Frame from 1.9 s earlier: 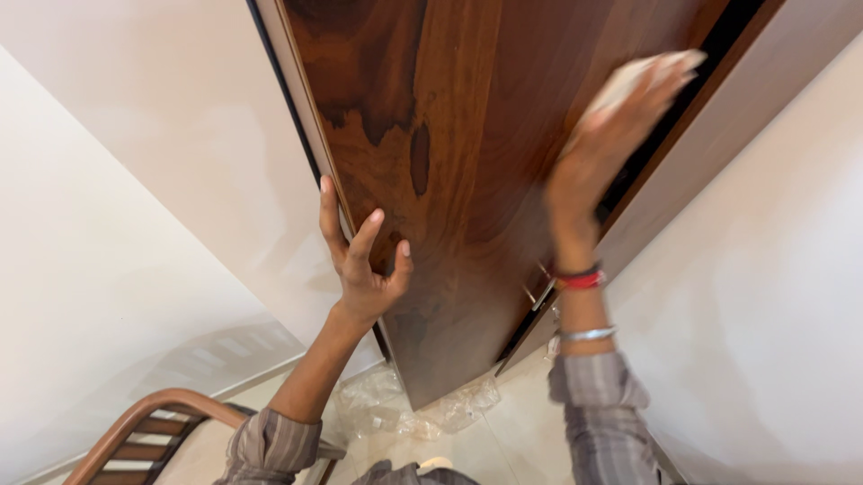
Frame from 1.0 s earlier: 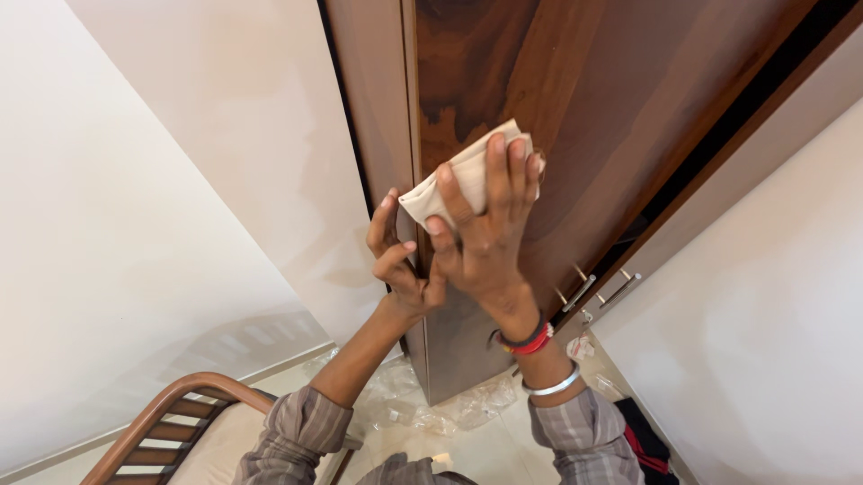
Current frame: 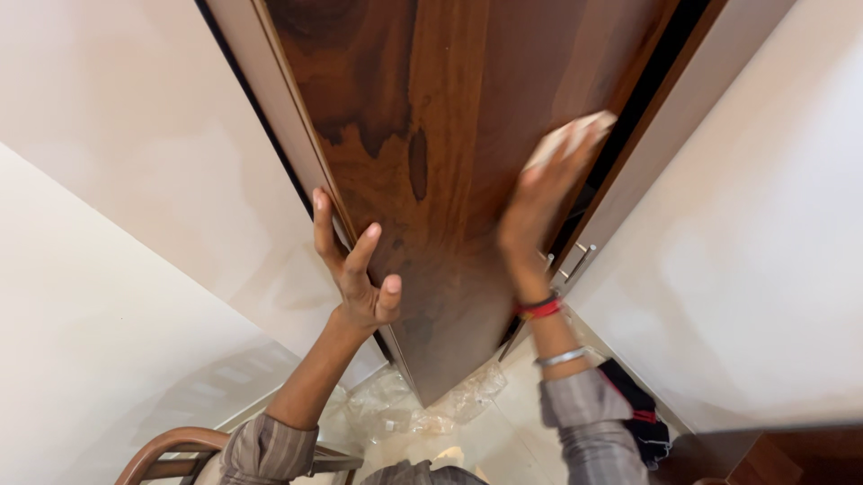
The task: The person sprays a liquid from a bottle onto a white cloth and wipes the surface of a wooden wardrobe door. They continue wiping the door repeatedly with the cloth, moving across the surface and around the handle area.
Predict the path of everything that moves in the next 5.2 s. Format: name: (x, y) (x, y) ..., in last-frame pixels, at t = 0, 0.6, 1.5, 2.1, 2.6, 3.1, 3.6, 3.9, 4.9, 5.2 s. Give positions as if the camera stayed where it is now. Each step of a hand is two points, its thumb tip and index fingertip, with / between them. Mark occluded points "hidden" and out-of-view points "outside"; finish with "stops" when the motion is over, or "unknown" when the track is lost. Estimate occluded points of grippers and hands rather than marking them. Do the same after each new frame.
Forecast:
folded white cloth: (566, 140) (591, 139) (589, 158) (583, 170) (419, 248) (412, 242) (389, 164) (443, 253) (515, 181) (465, 165)
left hand: (393, 277)/(376, 226) (383, 284)/(386, 232) (383, 281)/(389, 237) (372, 274)/(385, 237) (369, 271)/(350, 232) (360, 281)/(359, 223) (348, 279)/(361, 225) (343, 282)/(360, 229) (369, 266)/(343, 239) (361, 270)/(338, 242)
right hand: (527, 175)/(569, 138) (586, 153)/(620, 111) (600, 156)/(622, 134) (581, 168)/(615, 148) (392, 282)/(410, 244) (384, 281)/(391, 243) (370, 227)/(371, 170) (417, 283)/(431, 250) (500, 199)/(547, 162) (442, 205)/(491, 158)

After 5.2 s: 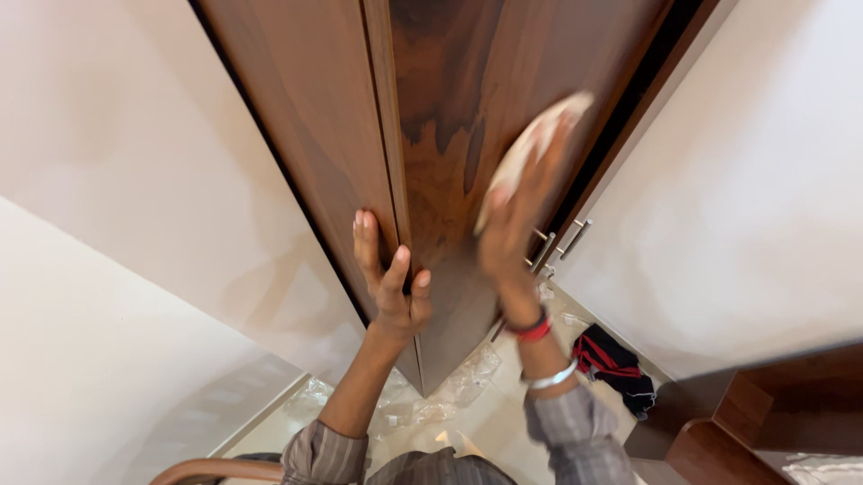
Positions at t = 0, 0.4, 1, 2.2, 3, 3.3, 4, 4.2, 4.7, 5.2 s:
folded white cloth: (526, 151) (544, 185) (466, 280) (525, 471) outside outside (479, 482) outside outside outside
left hand: (424, 271)/(405, 245) (417, 265)/(433, 255) (417, 297)/(434, 275) (517, 474)/(530, 466) outside outside outside/(483, 483) outside outside outside
right hand: (505, 194)/(553, 141) (537, 192)/(564, 169) (451, 292)/(477, 270) (546, 466)/(533, 450) outside outside outside outside outside outside

